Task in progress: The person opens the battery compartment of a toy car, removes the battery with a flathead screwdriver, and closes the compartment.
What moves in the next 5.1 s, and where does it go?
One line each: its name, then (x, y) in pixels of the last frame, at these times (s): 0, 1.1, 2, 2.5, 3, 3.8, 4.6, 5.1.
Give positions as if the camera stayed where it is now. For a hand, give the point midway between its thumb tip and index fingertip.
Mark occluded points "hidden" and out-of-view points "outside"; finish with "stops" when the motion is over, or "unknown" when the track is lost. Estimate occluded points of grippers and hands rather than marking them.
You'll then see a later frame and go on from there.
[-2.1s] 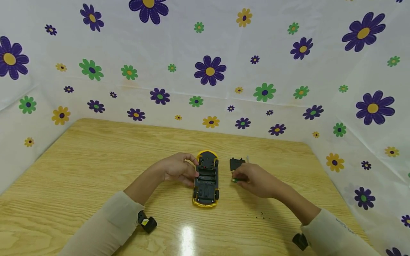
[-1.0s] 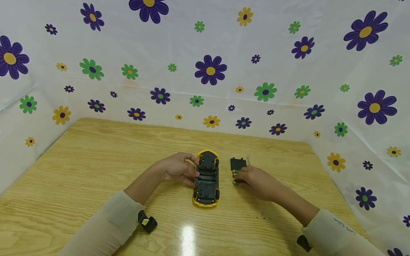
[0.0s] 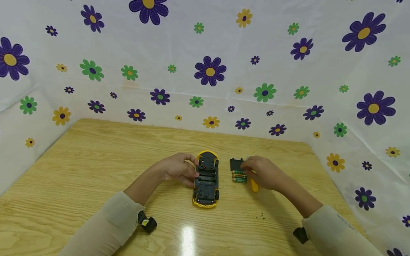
black battery cover: (236, 164) (237, 164) (236, 164) (237, 162) (237, 159) (235, 155) (220, 162) (210, 167)
right hand: (243, 170) (239, 157) (237, 159) (238, 157) (240, 154) (239, 150) (225, 156) (216, 160)

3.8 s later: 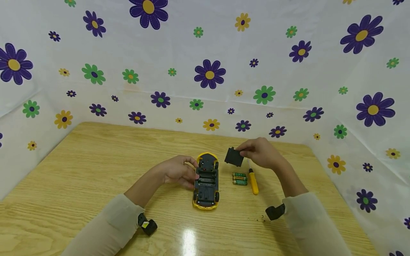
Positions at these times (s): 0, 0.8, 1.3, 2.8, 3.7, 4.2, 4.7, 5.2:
black battery cover: (234, 157) (220, 163) (210, 169) (207, 175) stops
right hand: (239, 152) (225, 158) (215, 162) (211, 167) (210, 169) (211, 170) stops

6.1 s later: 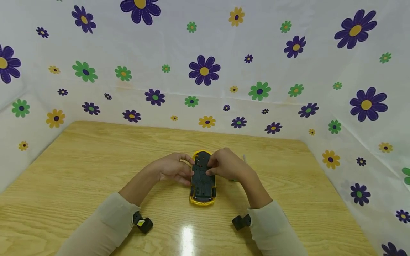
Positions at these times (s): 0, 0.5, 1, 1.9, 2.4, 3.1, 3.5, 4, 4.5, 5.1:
yellow toy car: (202, 178) (202, 177) (203, 177) (203, 177) (203, 177) (203, 176) (203, 176) (201, 176) (201, 175) (199, 169)
right hand: (208, 170) (207, 168) (202, 170) (201, 171) (202, 171) (203, 170) (202, 171) (202, 169) (198, 168) (198, 161)

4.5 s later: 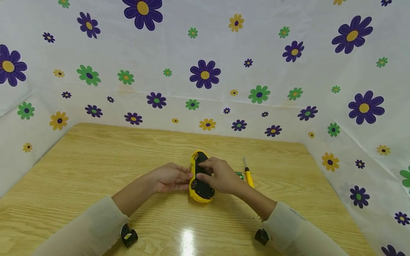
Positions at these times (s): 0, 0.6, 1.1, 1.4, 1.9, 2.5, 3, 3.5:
yellow toy car: (201, 176) (199, 170) (195, 165) (196, 166) (198, 168) (200, 171) stops
left hand: (194, 172) (194, 164) (193, 159) (194, 159) (197, 160) (199, 163) stops
right hand: (199, 169) (198, 162) (199, 159) (201, 159) (206, 159) (210, 163) (210, 168) (208, 170)

